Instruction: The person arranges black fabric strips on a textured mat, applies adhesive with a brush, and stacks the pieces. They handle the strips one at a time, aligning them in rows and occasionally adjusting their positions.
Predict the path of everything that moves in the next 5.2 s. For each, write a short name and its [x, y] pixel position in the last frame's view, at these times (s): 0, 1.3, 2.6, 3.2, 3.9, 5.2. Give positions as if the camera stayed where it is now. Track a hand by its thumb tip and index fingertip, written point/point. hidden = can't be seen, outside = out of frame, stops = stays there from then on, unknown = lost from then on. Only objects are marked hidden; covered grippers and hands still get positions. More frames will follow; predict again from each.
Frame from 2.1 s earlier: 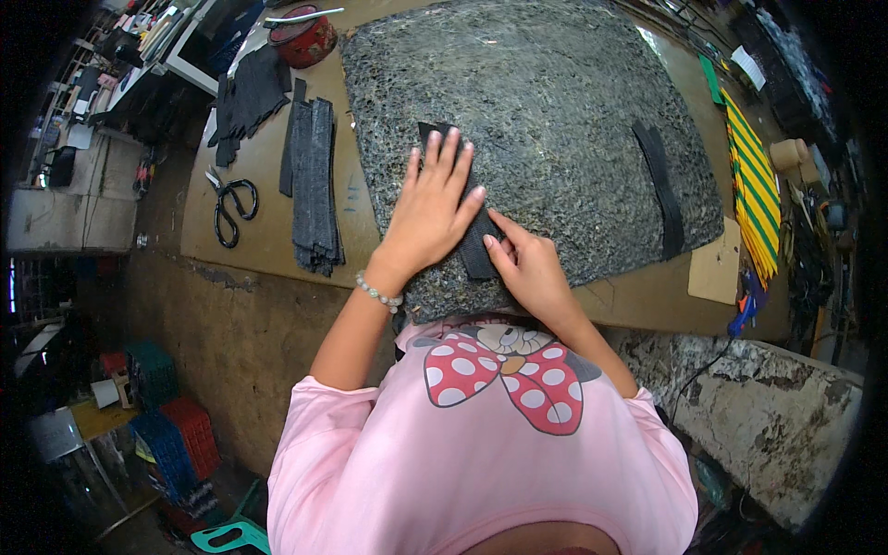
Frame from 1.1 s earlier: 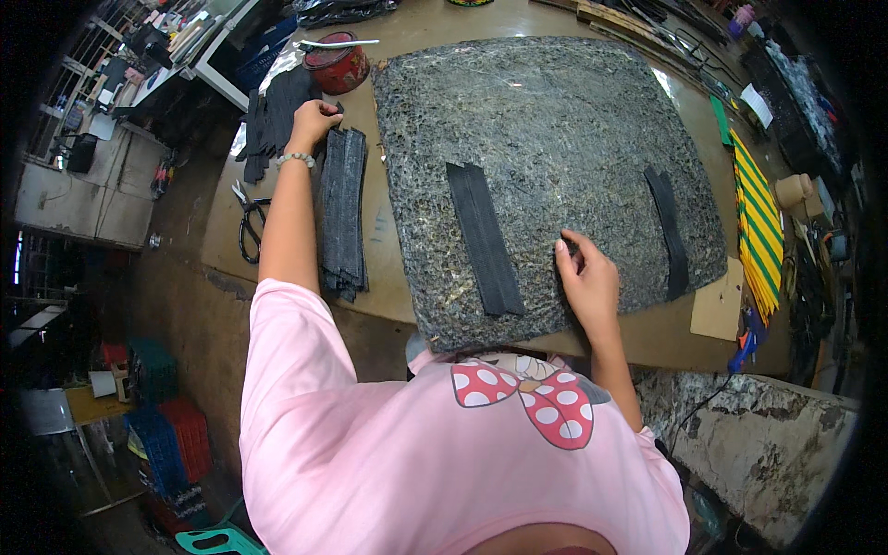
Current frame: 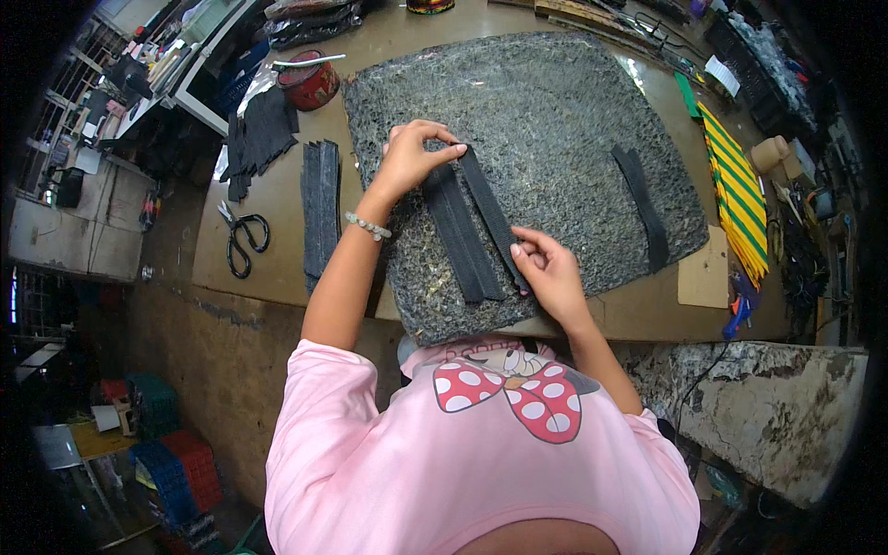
black fabric strip: [493, 218] [481, 232] [495, 232] stops
black fabric strip: [645, 205] [637, 207] [681, 179] [514, 198] [505, 228] [507, 228]
black fabric strip: hidden [630, 202] [604, 167] [600, 169] [600, 169] [595, 163]
left hand: [464, 152]/[452, 142] [449, 156]/[443, 143] [593, 111]/[576, 98] [485, 139]/[471, 133] [476, 173]/[473, 148] [511, 253]/[495, 190]
right hand: [512, 247]/[512, 228] [634, 179]/[643, 174] [683, 163]/[678, 157] [535, 234]/[535, 216] [525, 265]/[527, 248] [596, 186]/[607, 169]

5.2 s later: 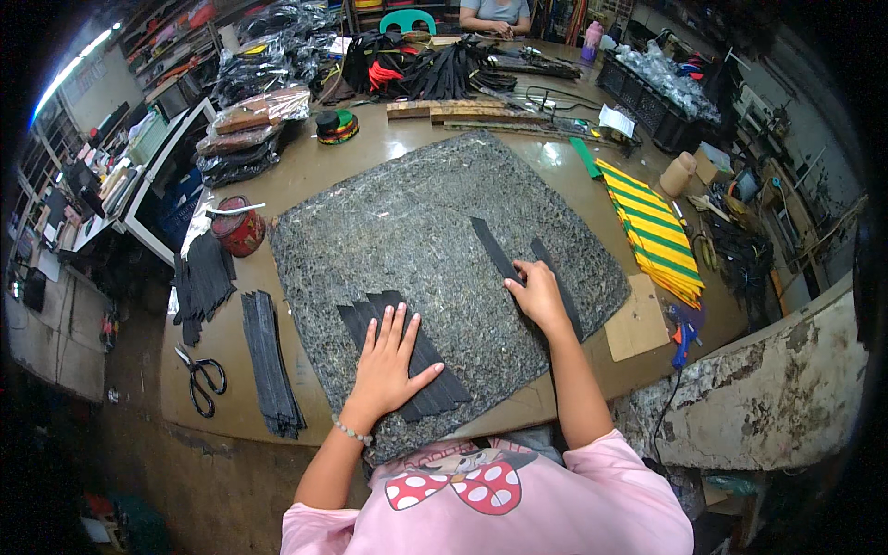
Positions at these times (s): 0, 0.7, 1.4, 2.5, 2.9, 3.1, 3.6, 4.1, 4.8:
black fabric strip: [502, 262] [500, 262] [476, 290] stops
left hand: [439, 368]/[413, 315] [439, 369]/[413, 317] [439, 368]/[413, 317] [400, 355]/[394, 315] [367, 336]/[365, 319] [368, 334]/[366, 319] [375, 334]/[366, 336] [379, 339]/[370, 338] [345, 334]/[353, 343]
right hand: [509, 282]/[517, 262] [505, 270]/[507, 260] [485, 297]/[484, 282] stops

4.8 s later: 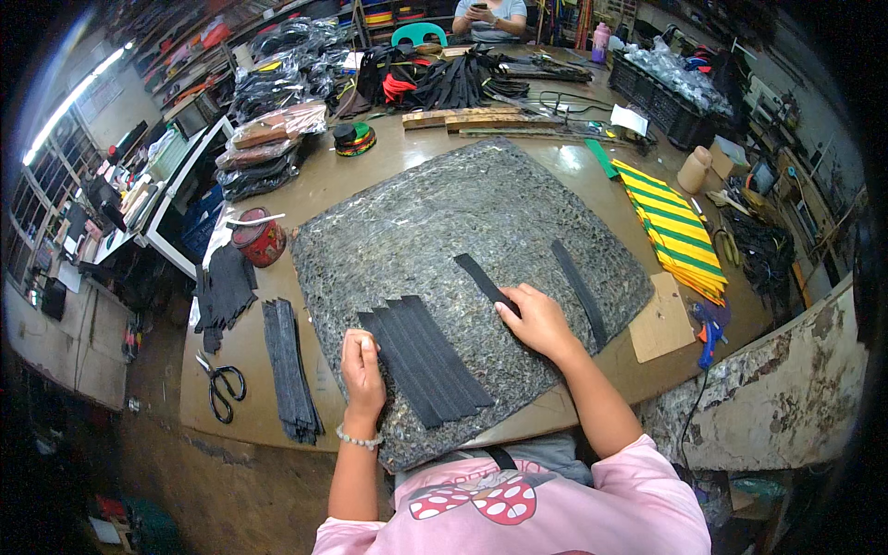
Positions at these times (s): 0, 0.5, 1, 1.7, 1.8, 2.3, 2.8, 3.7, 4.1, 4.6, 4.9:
left hand: [365, 339]/[373, 349] [391, 340]/[389, 338] [375, 345]/[378, 352] [381, 346]/[381, 353] [371, 346]/[376, 358] [398, 350]/[394, 349] [366, 344]/[370, 354] [356, 345]/[357, 356] [353, 347]/[362, 366] [354, 349]/[361, 355] [351, 347]/[363, 364]

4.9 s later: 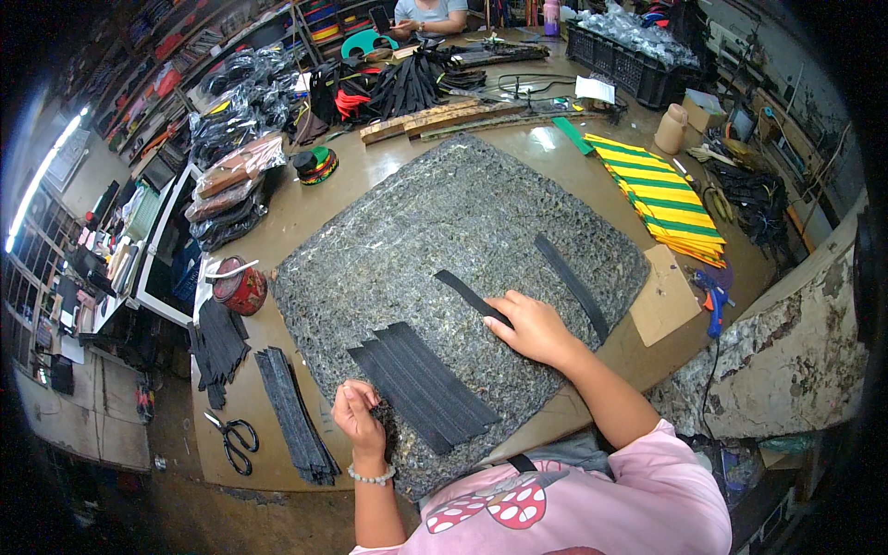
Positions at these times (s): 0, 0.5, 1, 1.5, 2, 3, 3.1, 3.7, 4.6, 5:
black fabric strip: [483, 307] [482, 307] [482, 307] [481, 306] [461, 361] [454, 341] [454, 343] [457, 364] stops
left hand: [346, 388]/[362, 401] [333, 398]/[344, 399] [328, 396]/[343, 394] [342, 380]/[344, 378] [395, 353]/[380, 330] [406, 289]/[396, 284] [408, 291]/[398, 287] [412, 308]/[403, 305] [425, 294]/[417, 290] [491, 321]/[492, 316]

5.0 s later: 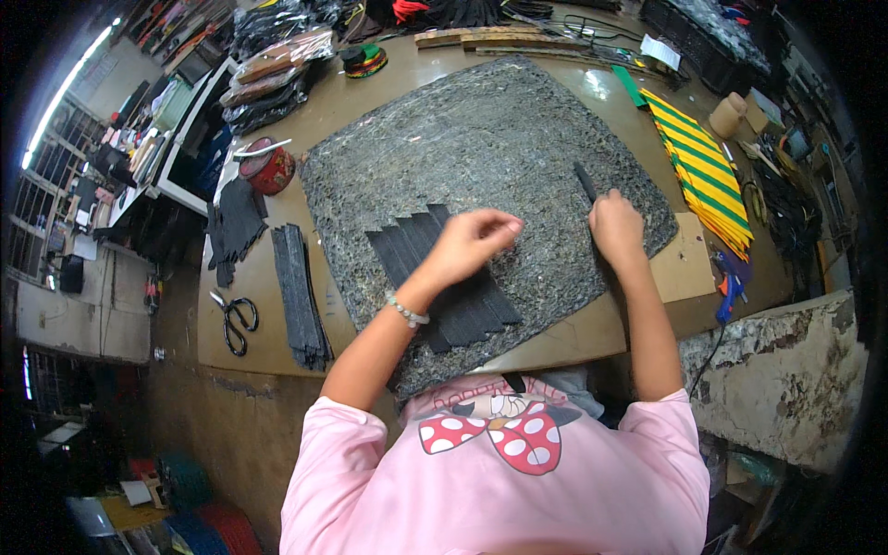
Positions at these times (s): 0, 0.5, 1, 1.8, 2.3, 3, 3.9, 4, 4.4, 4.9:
black fabric strip: [599, 214] [517, 236] [492, 252] [483, 254] stops
black fabric strip: hidden hidden hidden hidden hidden hidden hidden hidden [195, 184] [352, 13]
black fabric strip: hidden hidden hidden hidden hidden hidden hidden hidden [189, 191] [340, 24]
bunch of black fabric strips: hidden hidden hidden [232, 223] [232, 223] [238, 199] [229, 206] [221, 207] [161, 158] [441, 58]
left hand: [515, 229]/[517, 227] [486, 179]/[476, 179] [458, 197]/[446, 190] [328, 175]/[332, 165] [223, 226]/[224, 222] [247, 204]/[241, 219] [186, 188]/[198, 177] [174, 188]/[187, 176] [132, 132]/[160, 106] [466, 85]/[485, 67]
right hand: [596, 206]/[605, 211] [521, 231]/[515, 230] [518, 278]/[516, 262] [514, 278]/[513, 264] [588, 256]/[588, 243] outside [513, 279]/[508, 265] [515, 269]/[509, 256] [299, 164]/[302, 96] outside

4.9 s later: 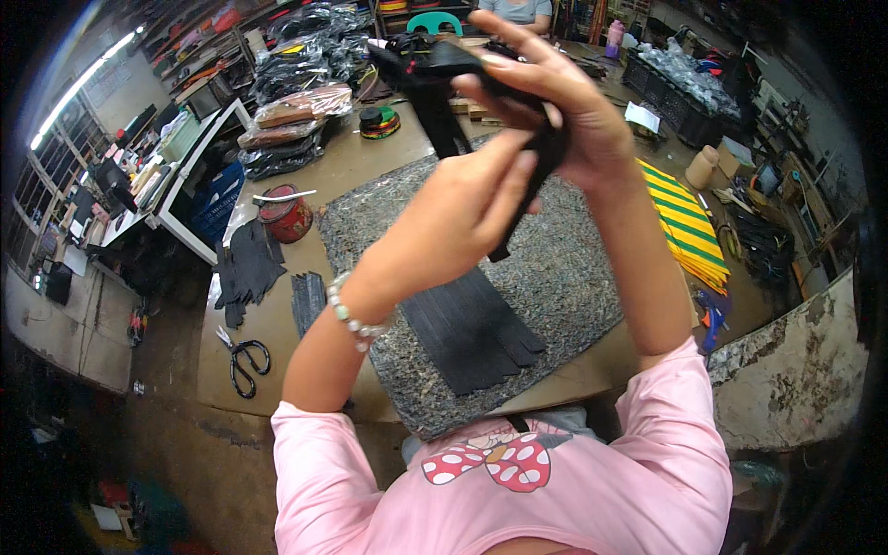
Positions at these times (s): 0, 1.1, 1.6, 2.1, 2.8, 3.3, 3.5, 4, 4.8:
black fabric strip: [444, 90] [655, 258] [658, 254] [680, 272] [551, 373] [595, 313] [588, 315] [503, 244] [505, 287]
black fabric strip: [433, 97] [644, 250] [653, 247] [671, 273] [529, 382] [504, 338] [521, 277] [386, 192] [408, 247]
bunch of black fabric strips: [541, 150] [637, 172] [249, 183] [258, 272] stops
left hand: [530, 165]/[537, 150] [625, 172]/[635, 155] [248, 182]/[244, 171] [354, 242]/[353, 228] [506, 330]/[526, 317] [513, 297]/[526, 294] [564, 283]/[549, 254] [453, 185]/[445, 173] [467, 241]/[457, 237]
right hand: [512, 63]/[482, 32] [651, 236]/[641, 212] [660, 236]/[667, 210] [678, 259]/[687, 234] [540, 375]/[538, 354] [592, 299]/[584, 309] [585, 303]/[573, 311] [544, 283]/[539, 271] [543, 323]/[544, 311]

